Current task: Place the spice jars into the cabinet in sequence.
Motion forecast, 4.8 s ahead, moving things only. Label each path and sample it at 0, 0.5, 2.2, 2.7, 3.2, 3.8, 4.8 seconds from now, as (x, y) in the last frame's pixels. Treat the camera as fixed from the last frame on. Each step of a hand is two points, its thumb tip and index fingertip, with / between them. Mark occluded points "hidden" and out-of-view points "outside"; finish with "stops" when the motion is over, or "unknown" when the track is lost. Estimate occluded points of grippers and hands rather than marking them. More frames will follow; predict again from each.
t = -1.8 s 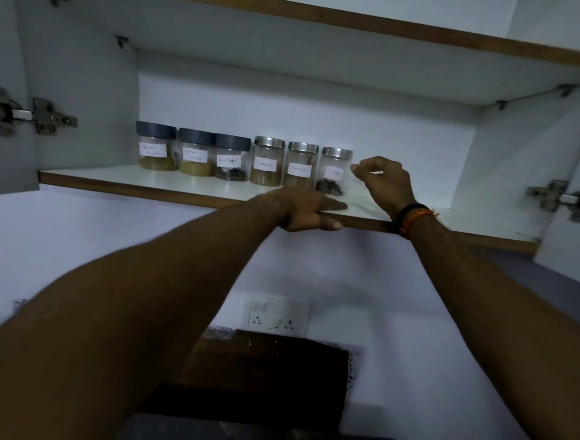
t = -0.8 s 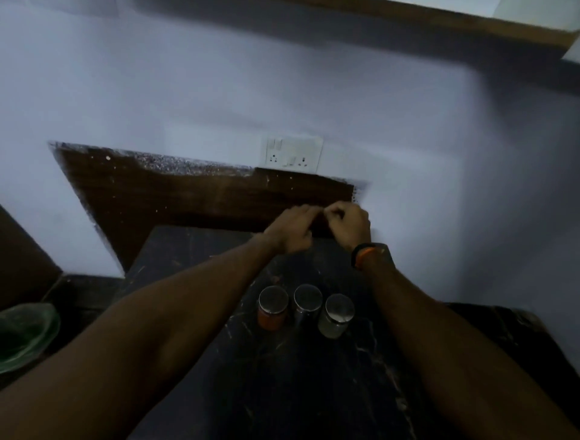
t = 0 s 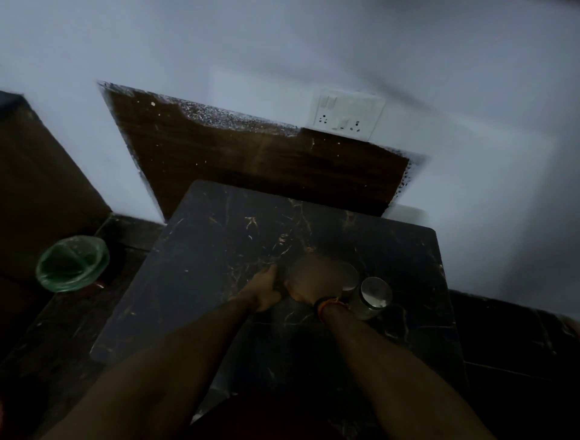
red chilli powder jar with steel lid: (299, 283) (293, 287) (353, 228) (354, 223) (385, 178) (489, 47) outside
left hand: (285, 290)/(283, 267) (279, 275)/(279, 261) (337, 249)/(336, 221) (350, 253)/(340, 213) (379, 214)/(368, 164) (472, 96)/(459, 32) outside
right hand: (285, 281)/(313, 252) (286, 282)/(305, 264) (369, 204)/(370, 190) unknown

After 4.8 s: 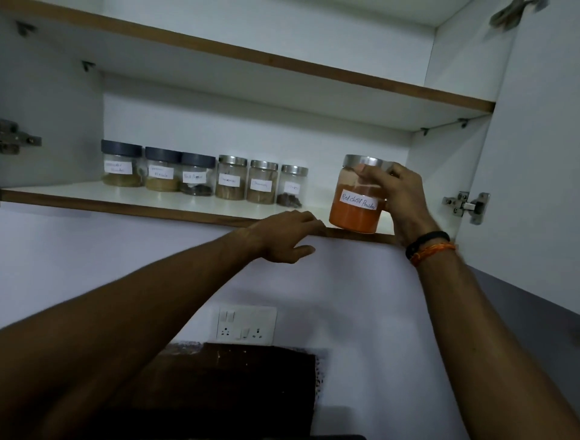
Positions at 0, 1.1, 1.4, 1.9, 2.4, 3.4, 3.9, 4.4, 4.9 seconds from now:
red chilli powder jar with steel lid: (360, 194) (326, 193) (323, 192) stops
left hand: (315, 247)/(324, 225) (319, 226)/(317, 217) (319, 227)/(316, 217) (319, 226)/(316, 217) (318, 226)/(315, 217) (320, 225)/(320, 218) (297, 323)/(313, 289) outside outside
right hand: (361, 168)/(366, 174) (324, 176)/(330, 176) (325, 177)/(330, 173) (324, 179)/(328, 173) (318, 179)/(326, 174) (335, 201)/(338, 190) (328, 297)/(326, 287) outside outside

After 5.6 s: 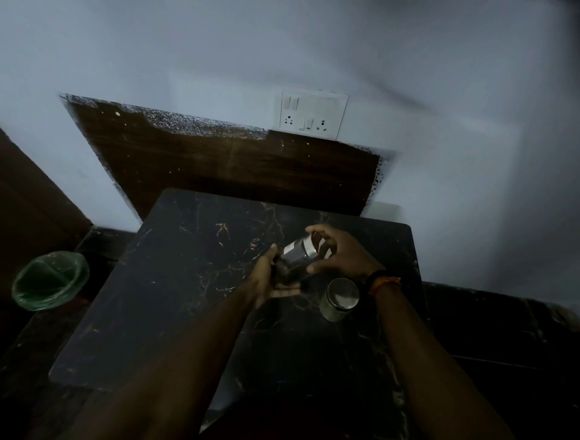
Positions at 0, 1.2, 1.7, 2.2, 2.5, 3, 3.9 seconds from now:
black pepper jar with steel lid: (300, 255) (352, 202) (411, 108) outside outside outside outside
left hand: (277, 246)/(292, 259) (347, 227)/(335, 197) (391, 145)/(379, 114) outside outside outside outside
right hand: (309, 269)/(307, 228) (358, 174)/(360, 156) (428, 66)/(427, 46) outside outside outside outside

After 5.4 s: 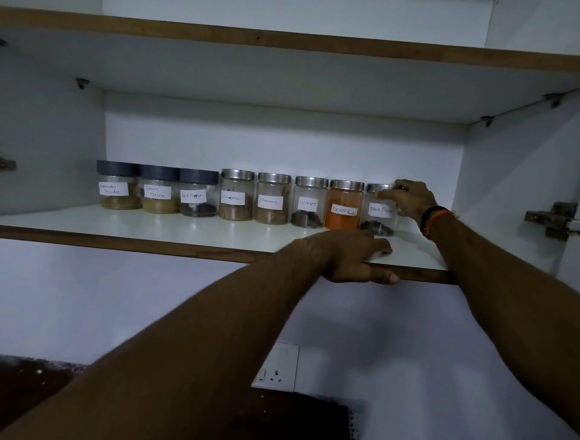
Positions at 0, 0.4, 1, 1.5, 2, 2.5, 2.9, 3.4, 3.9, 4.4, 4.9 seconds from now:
left hand: (392, 274)/(388, 246) (392, 273)/(388, 246) (395, 272)/(397, 246) (381, 307)/(385, 256) outside outside outside outside outside outside outside
right hand: (376, 194)/(384, 198) (375, 193)/(386, 195) (406, 198)/(410, 194) (426, 249)/(422, 237) outside outside outside outside outside outside outside

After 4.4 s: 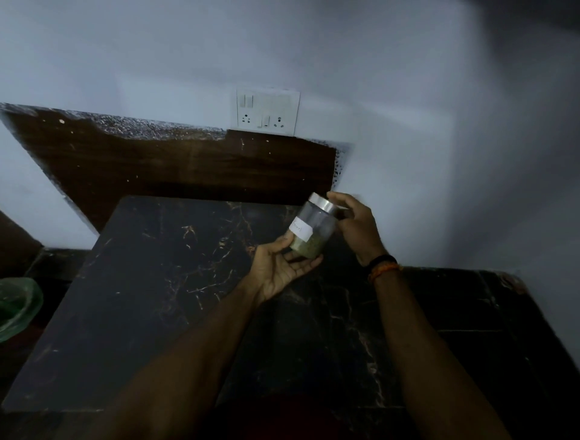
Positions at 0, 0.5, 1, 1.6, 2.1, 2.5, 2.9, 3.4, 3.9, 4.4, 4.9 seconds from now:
fennel jar with steel lid: (313, 226) (329, 196) (381, 108) outside outside outside outside outside outside outside outside
left hand: (297, 239)/(304, 233) (328, 221)/(320, 198) (364, 151)/(355, 124) outside outside outside outside outside outside outside outside
right hand: (332, 218)/(328, 194) (331, 182)/(343, 166) (382, 92)/(391, 73) outside outside outside outside outside outside outside outside

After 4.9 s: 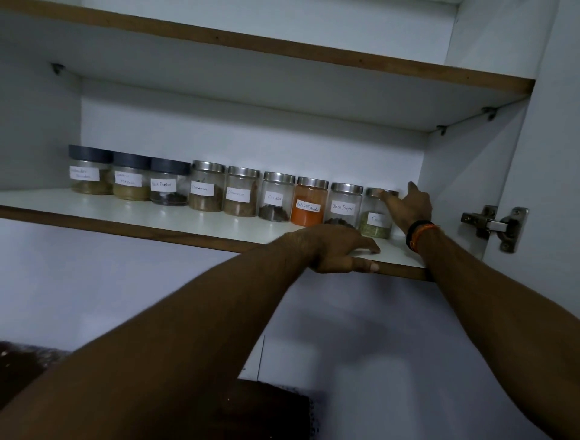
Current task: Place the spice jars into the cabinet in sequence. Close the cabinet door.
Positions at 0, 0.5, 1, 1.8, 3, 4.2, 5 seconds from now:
wood-grain cabinet door with white inner face: hidden outside outside outside outside (140, 37) (157, 54)
left hand: (376, 263)/(375, 247) (347, 280)/(344, 245) (206, 298)/(236, 243) unknown
right hand: (377, 188)/(409, 186) (339, 184)/(347, 172) (206, 154)/(221, 143) unknown

